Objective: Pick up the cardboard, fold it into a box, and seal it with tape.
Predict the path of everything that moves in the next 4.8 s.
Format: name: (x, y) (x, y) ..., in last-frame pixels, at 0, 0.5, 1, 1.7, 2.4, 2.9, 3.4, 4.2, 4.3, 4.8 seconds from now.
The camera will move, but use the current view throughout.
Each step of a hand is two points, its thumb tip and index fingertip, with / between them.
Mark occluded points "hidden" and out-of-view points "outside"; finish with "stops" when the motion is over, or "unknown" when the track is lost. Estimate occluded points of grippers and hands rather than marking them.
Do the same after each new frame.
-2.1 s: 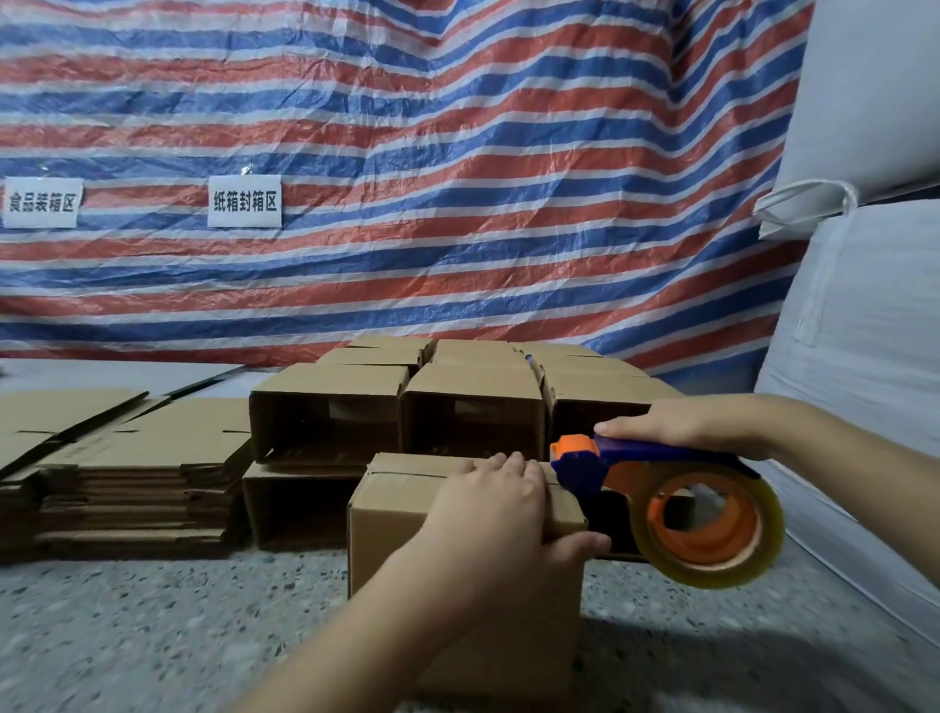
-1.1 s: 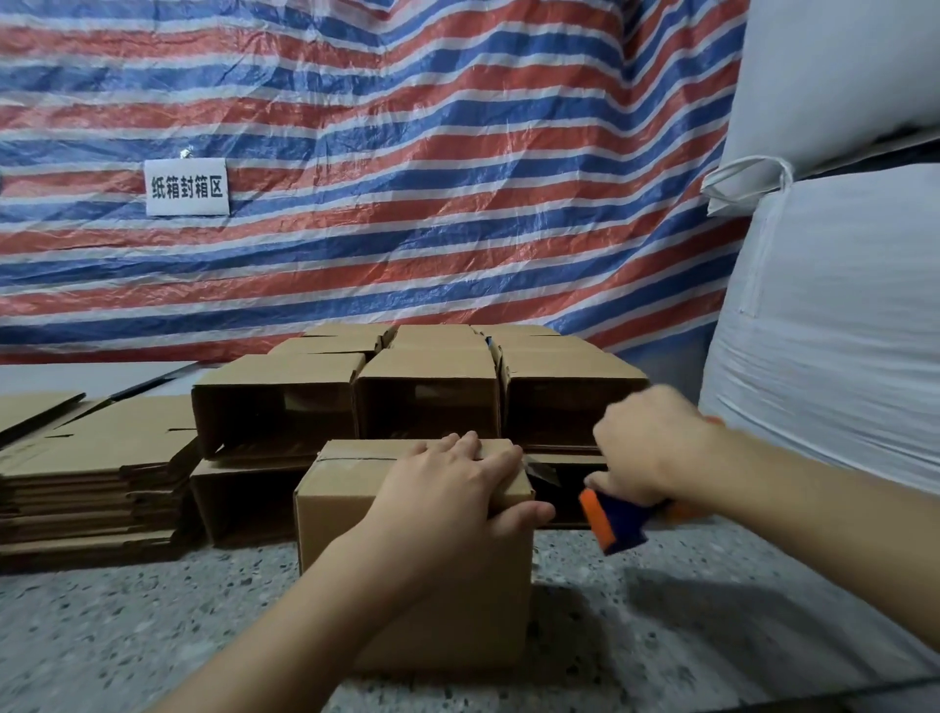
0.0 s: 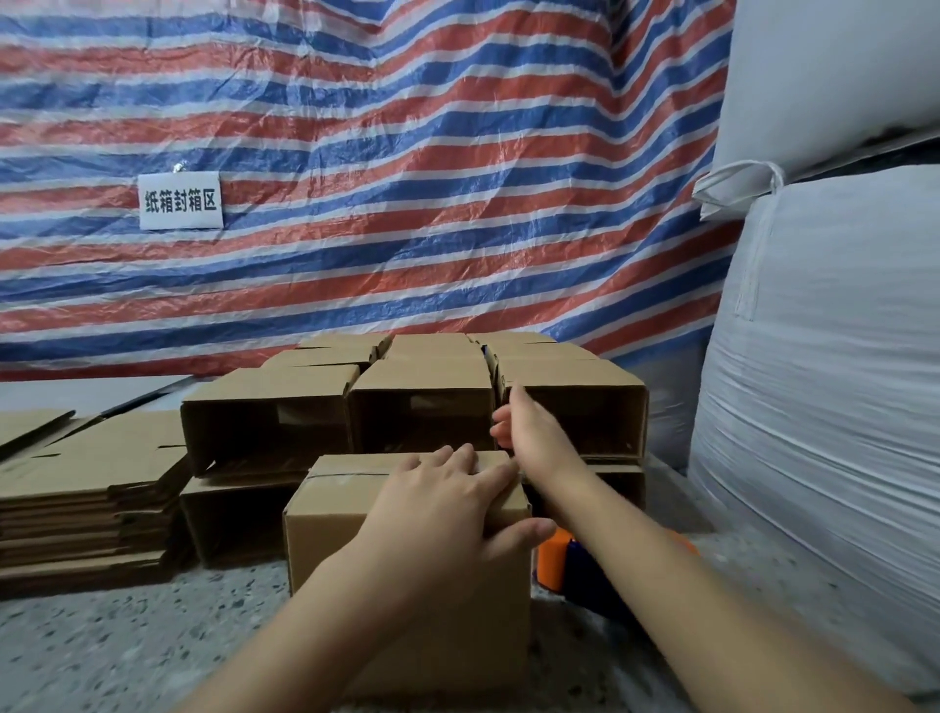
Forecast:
brown cardboard box: (411, 573) (411, 574) (412, 570) (391, 604) (312, 387) (326, 249) (336, 299) (336, 316) stops
left hand: (553, 527)/(523, 455) (526, 475)/(507, 428) (288, 447)/(298, 422) (309, 511)/(294, 558) (167, 321)/(185, 309) (273, 220)/(283, 236) (301, 277)/(307, 292) (254, 221)/(262, 244) (234, 219)/(240, 256) (148, 358)/(147, 386)
right hand: (516, 378)/(487, 409) (511, 430)/(466, 453) (556, 474)/(532, 434) (460, 492)/(480, 514) (462, 288)/(402, 322) (378, 227)/(363, 237) (373, 283)/(359, 292) (381, 209)/(382, 218) (391, 203)/(387, 217) (399, 246)/(394, 278)

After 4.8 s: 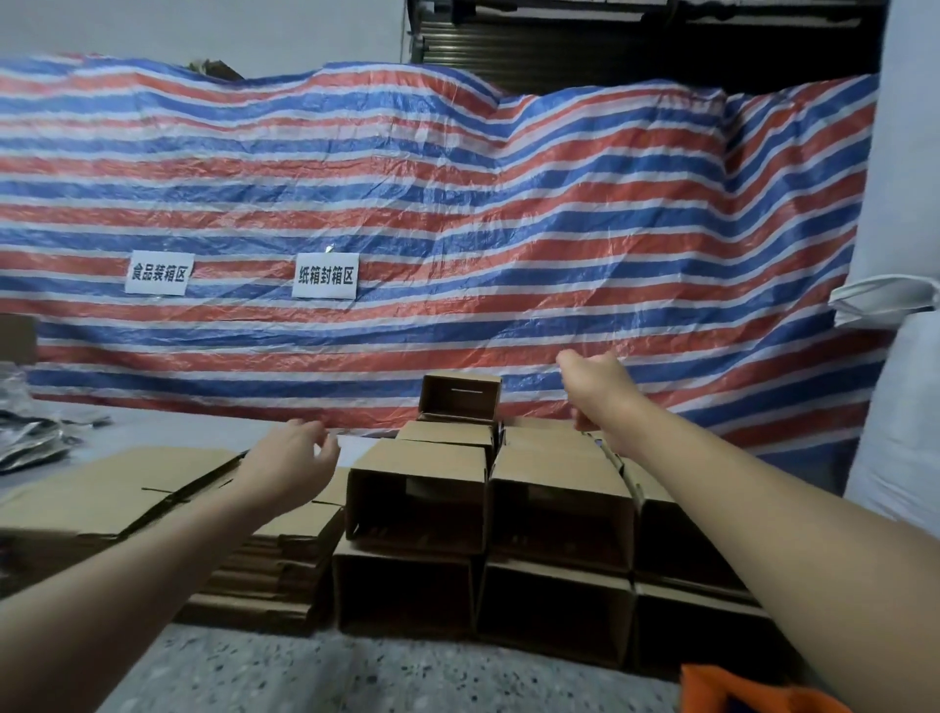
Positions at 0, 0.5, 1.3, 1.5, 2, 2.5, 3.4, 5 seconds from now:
brown cardboard box: (294, 512) (262, 503) (263, 426) (351, 333) (545, 350) (575, 442) (554, 664) (571, 695)
left hand: (336, 428)/(328, 451) (332, 544)/(312, 509) (282, 421)/(288, 424) (348, 326)/(353, 321) (493, 223)/(501, 231) (487, 298)/(489, 309) (473, 507)/(478, 529) (483, 516)/(517, 529)
right hand: (565, 356)/(560, 384) (565, 392)/(555, 432) (565, 394)/(551, 432) (589, 338)/(576, 375) (692, 205)/(659, 241) (723, 277)/(685, 315) (674, 520)/(654, 557) (687, 535)/(628, 550)

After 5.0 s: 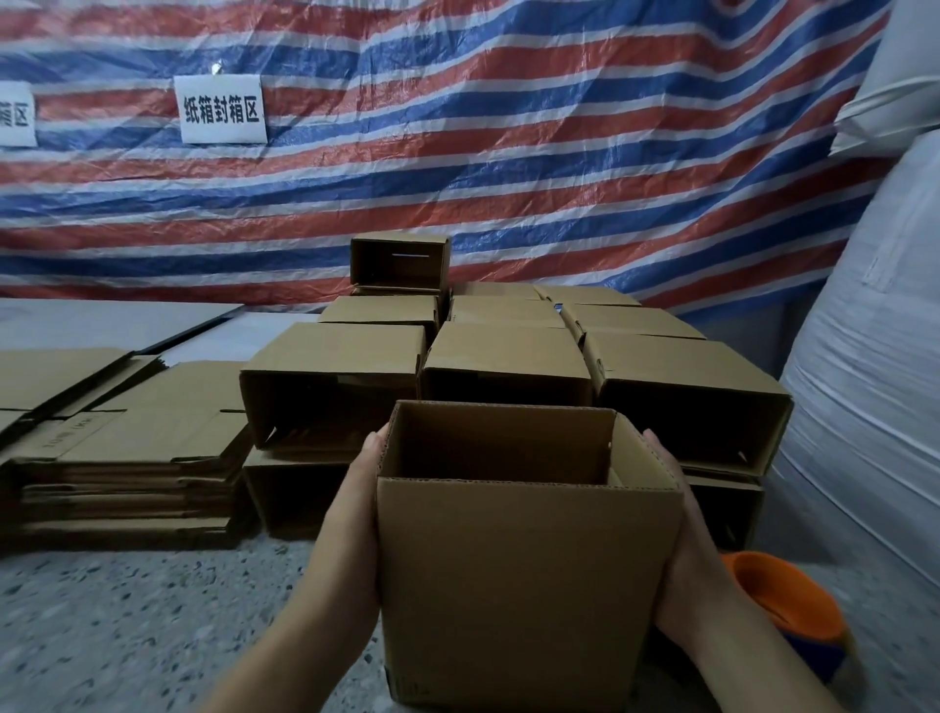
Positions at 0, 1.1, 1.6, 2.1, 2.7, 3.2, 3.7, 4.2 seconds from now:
brown cardboard box: (521, 559) hidden (521, 562) (521, 562) (516, 567) (516, 562) (518, 576) (524, 585)

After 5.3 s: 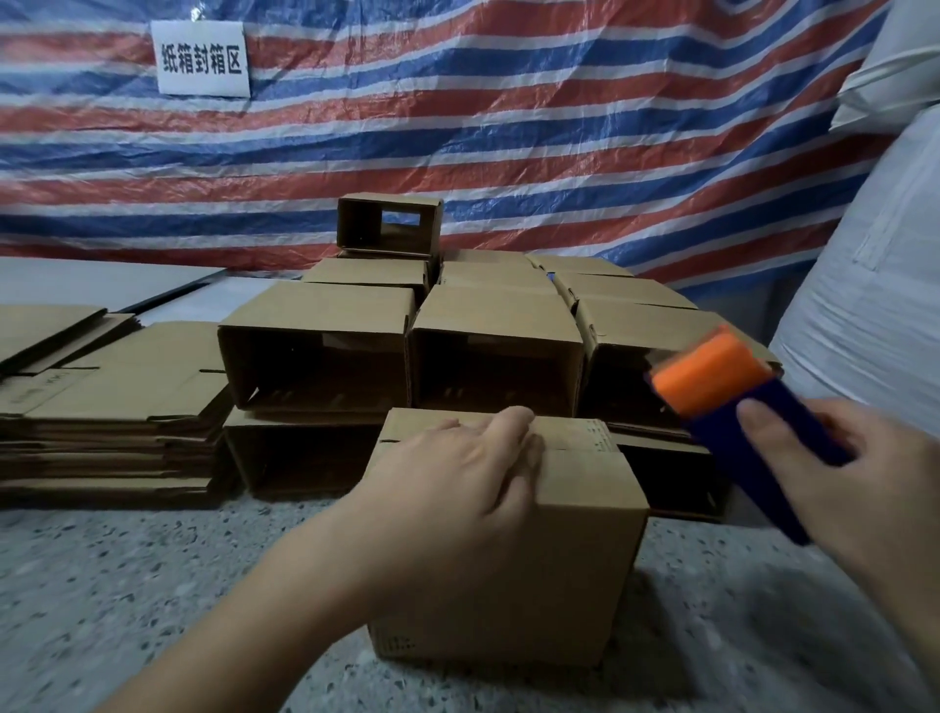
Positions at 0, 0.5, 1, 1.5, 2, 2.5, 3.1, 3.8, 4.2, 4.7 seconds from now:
orange and blue tape dispenser: (756, 434) (562, 330) (538, 355) (562, 367) (570, 389) (552, 400) (543, 404) (566, 394) (695, 434) (725, 445)
left hand: (546, 460)/(552, 410) (424, 350)/(461, 373) (409, 323)/(438, 362) (393, 355)/(407, 368) (349, 391)/(357, 433) (366, 426)/(352, 479) (380, 485)/(397, 508) (429, 467)/(421, 378) (448, 468)/(446, 396) (611, 516)/(556, 393)
right hand: (764, 394)/(764, 427) (498, 223)/(503, 272) (439, 274)/(471, 337) (470, 281)/(532, 342) (451, 314)/(528, 361) (424, 344)/(508, 365) (420, 349)/(505, 375) (455, 339)/(542, 370) (590, 366)/(686, 428) (606, 368)/(686, 420)

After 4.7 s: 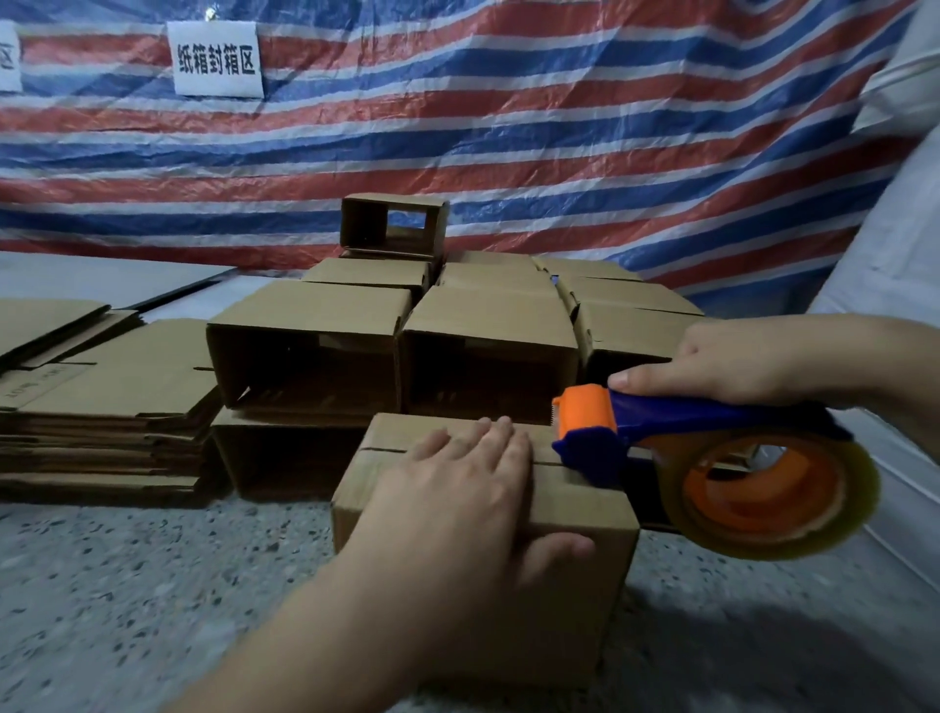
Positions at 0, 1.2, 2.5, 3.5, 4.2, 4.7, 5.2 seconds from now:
orange and blue tape dispenser: (720, 463) (797, 523) (738, 596) stops
brown cardboard box: (488, 547) (480, 545) (483, 545) (469, 617) (452, 660) (278, 116) (350, 207)
left hand: (595, 536)/(543, 401) (657, 551)/(631, 424) (670, 570)/(628, 400) (353, 451)/(397, 444) (311, 520)/(325, 553) (212, 38)/(249, 91) (311, 174)/(319, 200)
right hand: (594, 375)/(682, 433) (662, 469)/(762, 493) (622, 391)/(563, 387) (603, 479)/(549, 474) unknown

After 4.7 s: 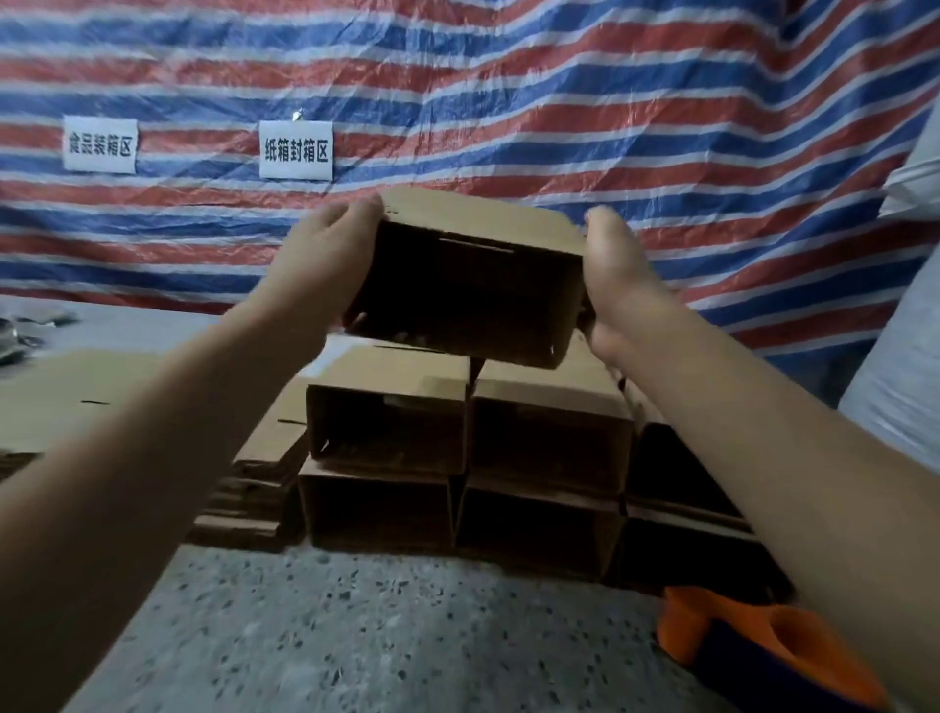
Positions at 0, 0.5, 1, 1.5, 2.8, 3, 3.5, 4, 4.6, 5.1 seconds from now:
brown cardboard box: (470, 276) (437, 300) (431, 311) stops
flat folded cardboard: (272, 434) (272, 434) (272, 434) (272, 434) (224, 409) (205, 367) (349, 160) (504, 321) (540, 533) (532, 567)
left hand: (376, 191)/(393, 223) (394, 259)/(396, 279) (382, 265)/(381, 286) (311, 286)/(318, 306) (263, 440)/(262, 414) (220, 368)/(230, 359) (222, 121)/(262, 157) (347, 188)/(376, 200) (442, 406)/(450, 421) (464, 447)/(436, 465)
right hand: (581, 220)/(535, 246) (502, 249)/(504, 275) (496, 257)/(485, 291) (503, 238)/(491, 269) (496, 310)/(491, 349) (495, 300)/(487, 339) (562, 81)/(558, 114) (683, 134)/(653, 227) (686, 398)/(656, 451) (669, 453)/(648, 500)

